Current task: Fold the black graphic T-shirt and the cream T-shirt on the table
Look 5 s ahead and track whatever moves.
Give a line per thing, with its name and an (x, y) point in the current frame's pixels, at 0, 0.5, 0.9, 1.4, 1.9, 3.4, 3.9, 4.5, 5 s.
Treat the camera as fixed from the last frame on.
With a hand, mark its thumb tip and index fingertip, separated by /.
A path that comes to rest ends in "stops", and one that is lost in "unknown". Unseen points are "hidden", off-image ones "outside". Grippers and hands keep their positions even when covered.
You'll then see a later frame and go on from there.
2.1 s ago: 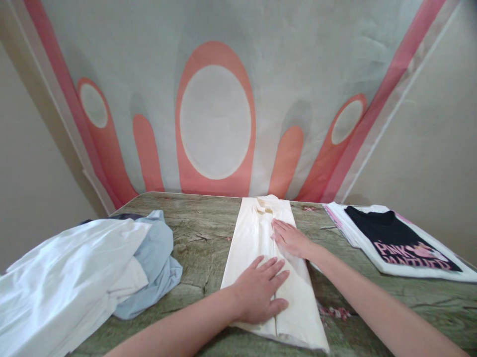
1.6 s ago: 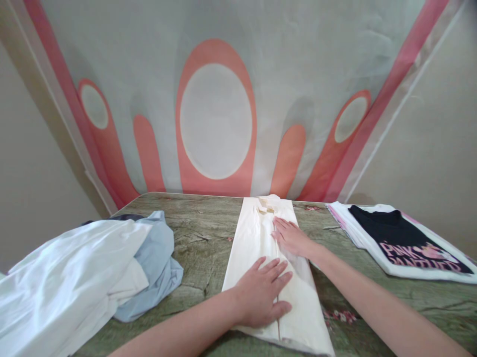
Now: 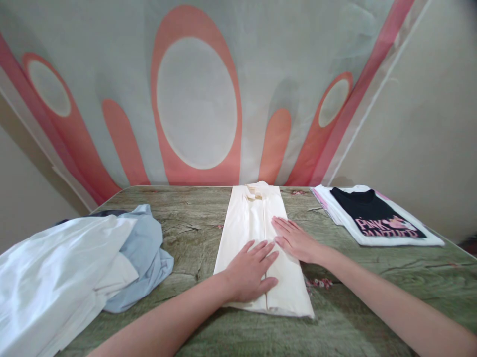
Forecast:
cream T-shirt: (259, 235) (260, 218) (260, 216) (260, 218) (264, 243) stops
left hand: (279, 282)/(280, 255) (281, 255)/(280, 236) (260, 248)/(262, 231) (262, 278)/(262, 248) (267, 331)/(272, 291) (254, 224)/(249, 209) stops
right hand: (277, 238)/(272, 222) (282, 230)/(275, 217) (279, 243)/(272, 228) (283, 269)/(270, 243) (303, 318)/(282, 280) (263, 208)/(260, 209) stops

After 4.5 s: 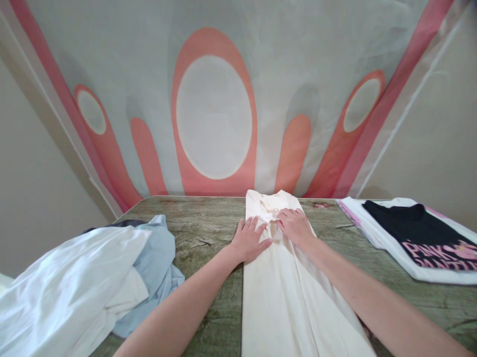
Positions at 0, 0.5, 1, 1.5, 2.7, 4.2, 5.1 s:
right hand: (281, 220)/(280, 220) (283, 219)/(282, 221) (273, 226)/(273, 228) (273, 224)/(275, 231) (272, 228)/(275, 235) (293, 229)/(286, 229) (302, 229)/(301, 225)

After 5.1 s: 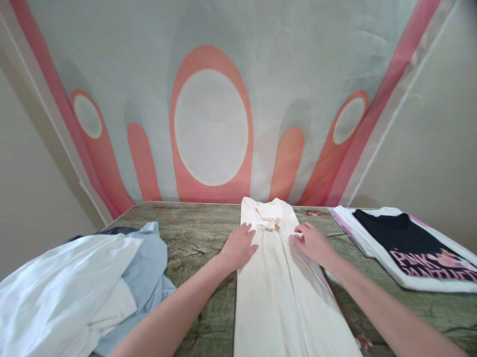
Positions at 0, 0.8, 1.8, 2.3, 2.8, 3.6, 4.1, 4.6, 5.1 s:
cream T-shirt: (277, 275) (276, 277) (274, 273) (277, 272) (276, 269) (274, 267) (274, 264) stops
left hand: (257, 248)/(257, 234) (246, 254)/(247, 225) (269, 257)/(267, 237) (269, 256)/(266, 238) (250, 223)/(251, 214) (254, 218)/(252, 210) (251, 216)/(249, 209) (245, 207)/(248, 204) (246, 204)/(243, 205)
right hand: (297, 238)/(295, 233) (305, 256)/(301, 240) (265, 233)/(265, 228) (292, 222)/(288, 218) (288, 220)/(284, 213) (278, 214)/(277, 212) (275, 220)/(272, 213) (254, 239)/(249, 231) (254, 239)/(249, 230)

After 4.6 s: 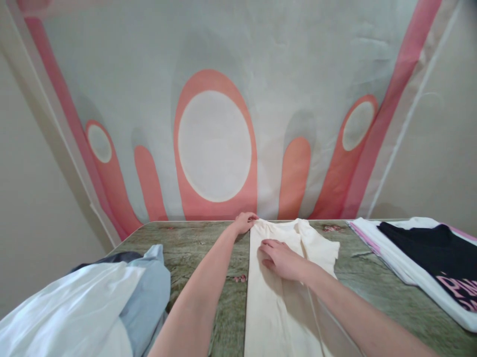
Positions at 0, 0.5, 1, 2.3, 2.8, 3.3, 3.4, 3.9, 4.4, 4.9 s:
cream T-shirt: (291, 288) (292, 289) (292, 290) (294, 298) stops
left hand: (254, 224)/(257, 219) (255, 220)/(252, 221) (252, 218)/(251, 221) (273, 255)/(271, 241) (277, 263)/(276, 261) (281, 271)/(280, 267) (280, 271)/(279, 267) (285, 265)/(284, 266) (279, 265)/(283, 257) (282, 264)/(279, 256)
right hand: (266, 262)/(260, 252) (267, 263)/(260, 251) (268, 263)/(260, 251) (295, 233)/(295, 233) (299, 248)/(293, 247) (298, 258)/(289, 260) (298, 256)/(290, 258) (298, 259)/(294, 260) (307, 247)/(299, 244) (305, 238)/(296, 235)

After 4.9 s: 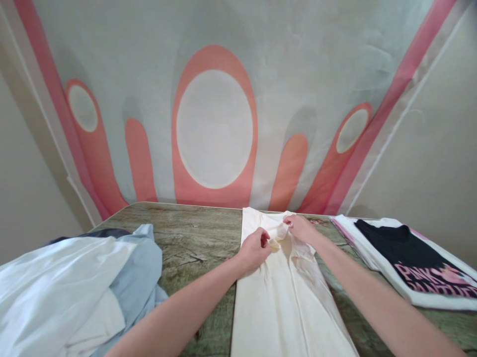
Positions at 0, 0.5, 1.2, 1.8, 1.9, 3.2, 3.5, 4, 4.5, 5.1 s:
left hand: (270, 248)/(268, 241) (270, 247)/(269, 239) (266, 246)/(267, 239) (270, 250)/(271, 247) (270, 254)/(275, 252) (275, 251)/(274, 252) (264, 237)/(264, 233) (270, 247)/(264, 232) (274, 252)/(264, 232) (277, 255)/(275, 255)
right hand: (292, 228)/(284, 225) (293, 228)/(284, 224) (281, 232)/(279, 225) (286, 218)/(282, 218) (287, 219)/(284, 220) (289, 227)/(284, 229) (283, 217)/(276, 216) (262, 213)/(265, 215) (272, 216)/(270, 214) (285, 222)/(283, 223)

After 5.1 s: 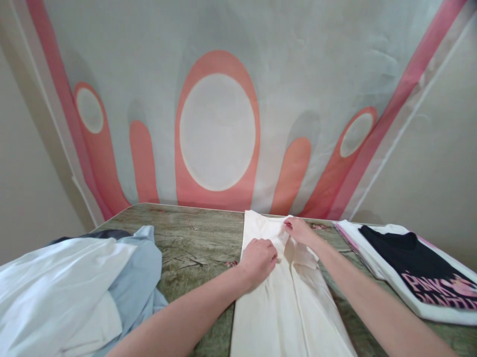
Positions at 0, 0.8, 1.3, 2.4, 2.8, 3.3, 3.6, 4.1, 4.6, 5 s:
left hand: (278, 261)/(276, 260) (262, 241)/(266, 242) (260, 246)/(260, 235) (271, 255)/(271, 244) (276, 262)/(273, 243) (276, 262)/(272, 244) (276, 264)/(277, 249) (275, 263)/(277, 248) (276, 263)/(279, 252) (278, 266)/(275, 246)
right hand: (286, 226)/(285, 227) (280, 230)/(272, 224) (273, 246)/(267, 237) (285, 258)/(276, 257) (286, 260)/(281, 265) (282, 255)/(274, 256) (291, 243)/(290, 248) (279, 220)/(281, 223) (280, 224)/(280, 225) (295, 270)/(284, 268)

